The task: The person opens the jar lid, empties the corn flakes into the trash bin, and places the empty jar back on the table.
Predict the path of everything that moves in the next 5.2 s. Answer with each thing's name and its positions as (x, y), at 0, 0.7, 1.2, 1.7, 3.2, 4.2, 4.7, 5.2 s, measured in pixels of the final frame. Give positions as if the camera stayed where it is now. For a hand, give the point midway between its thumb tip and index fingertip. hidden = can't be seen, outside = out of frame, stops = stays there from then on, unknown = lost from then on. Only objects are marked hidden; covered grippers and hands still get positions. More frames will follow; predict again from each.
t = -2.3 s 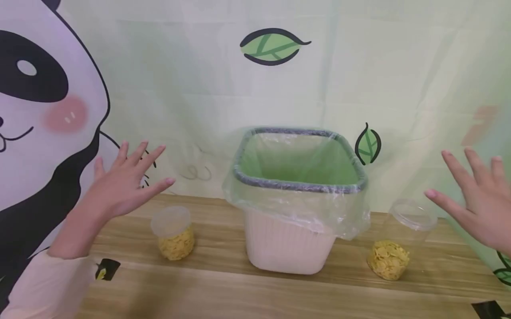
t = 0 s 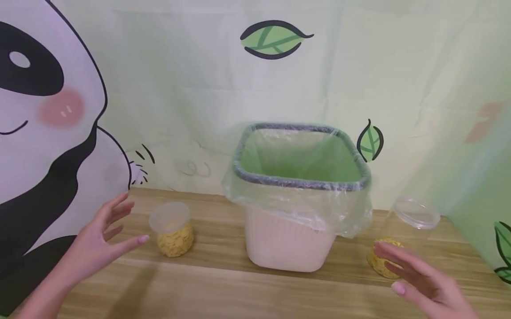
left hand: (145, 208) (149, 222) (152, 228) (155, 231) (158, 232) (168, 229) (175, 227) (176, 226)
right hand: (372, 254) (334, 260) (301, 258) (278, 254) (210, 238) (195, 218) (184, 211) (175, 210)

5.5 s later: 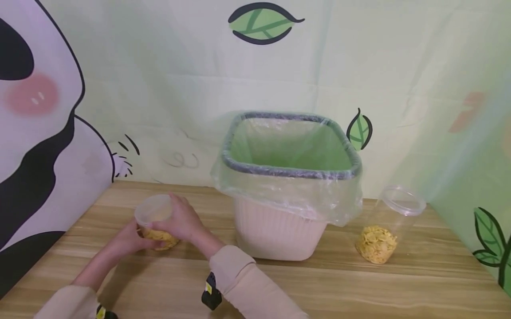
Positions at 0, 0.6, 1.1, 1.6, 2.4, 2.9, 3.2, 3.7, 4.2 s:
translucent round plastic lid: (155, 209) (156, 208) (154, 204) (156, 204) (166, 210) (172, 212) (175, 213) stops
right hand: (164, 204) (167, 203) (166, 200) (170, 199) (176, 204) (176, 206) (179, 206) stops

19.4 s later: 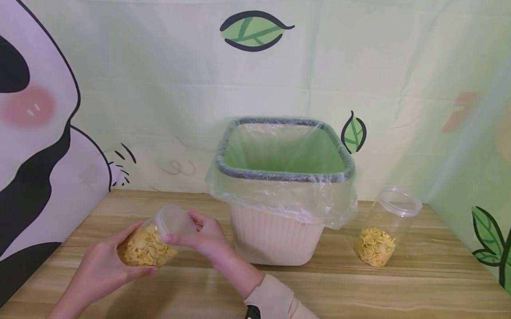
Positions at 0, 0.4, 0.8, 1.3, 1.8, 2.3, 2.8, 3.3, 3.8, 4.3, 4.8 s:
small clear jar of corn flakes: (152, 242) (150, 243) (150, 243) (153, 242) (152, 242) (151, 243) (152, 242) (150, 242) (150, 243) (148, 244) (141, 245)
left hand: (156, 239) (156, 239) (155, 240) (157, 239) (157, 238) (158, 239) (156, 238) (155, 239) (156, 239) (153, 240) (145, 243)
right hand: (181, 218) (182, 219) (183, 221) (172, 223) (180, 219) (181, 220) (180, 217) (181, 218) (184, 217) (186, 214) (189, 213)

